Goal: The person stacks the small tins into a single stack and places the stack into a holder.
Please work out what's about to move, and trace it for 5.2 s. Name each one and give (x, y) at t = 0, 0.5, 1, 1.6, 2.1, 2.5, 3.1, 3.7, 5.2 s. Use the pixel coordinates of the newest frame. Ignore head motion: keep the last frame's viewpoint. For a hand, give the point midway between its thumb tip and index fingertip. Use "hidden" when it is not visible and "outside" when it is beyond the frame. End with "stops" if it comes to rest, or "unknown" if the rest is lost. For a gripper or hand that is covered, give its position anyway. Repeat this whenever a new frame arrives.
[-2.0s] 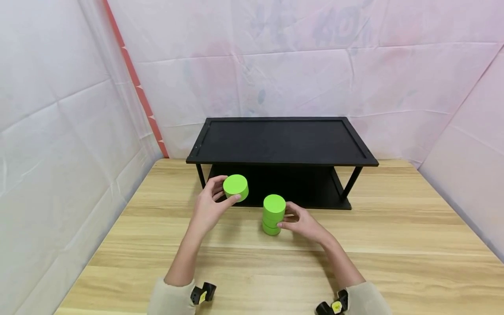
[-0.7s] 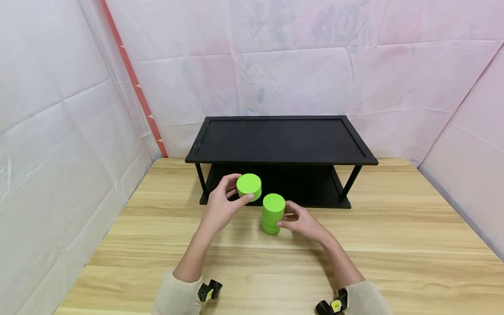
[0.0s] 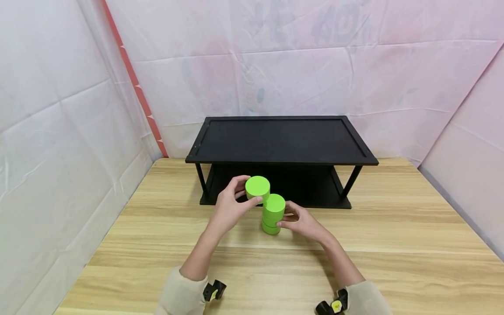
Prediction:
small green tin: (257, 189) (265, 191) (270, 192) (274, 195) stops
left hand: (261, 189) (267, 191) (273, 192) (278, 194) (279, 195) (278, 196) (277, 195) (273, 202) (275, 224)

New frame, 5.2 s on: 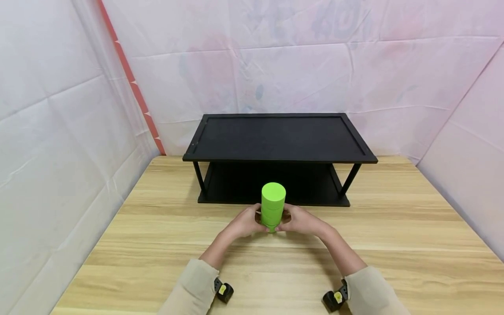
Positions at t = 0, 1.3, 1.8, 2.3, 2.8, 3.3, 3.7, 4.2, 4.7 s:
small green tin: (273, 195) (274, 193) (275, 190) (276, 190) (275, 188) (275, 187) (275, 187) (275, 184) (275, 183)

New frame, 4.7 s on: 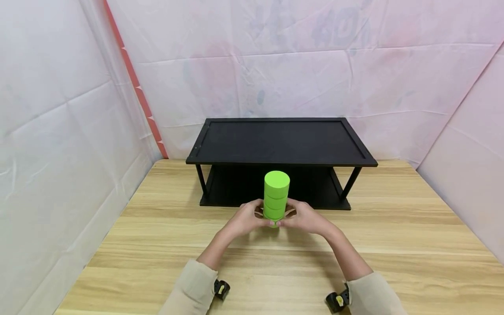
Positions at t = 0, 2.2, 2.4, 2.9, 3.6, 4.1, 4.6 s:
small green tin: (276, 185) (277, 174) (277, 173) (277, 172) (278, 171) (278, 168) (278, 166)
stack of green tins: (275, 212) (275, 202) (275, 201) (276, 200) (276, 199) (276, 197) (276, 194)
right hand: (281, 217) (282, 208) (281, 208) (282, 207) stops

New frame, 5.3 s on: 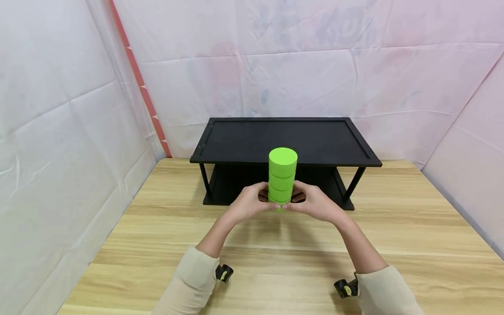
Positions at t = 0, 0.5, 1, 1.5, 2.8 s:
small green tin: (283, 162) (285, 158) (285, 154) (285, 150) (285, 145)
stack of green tins: (280, 192) (281, 189) (282, 185) (282, 182) (282, 177)
left hand: (283, 199) (284, 196) (285, 193) (285, 190) (285, 186)
right hand: (288, 199) (289, 196) (289, 192) (290, 189) (289, 185)

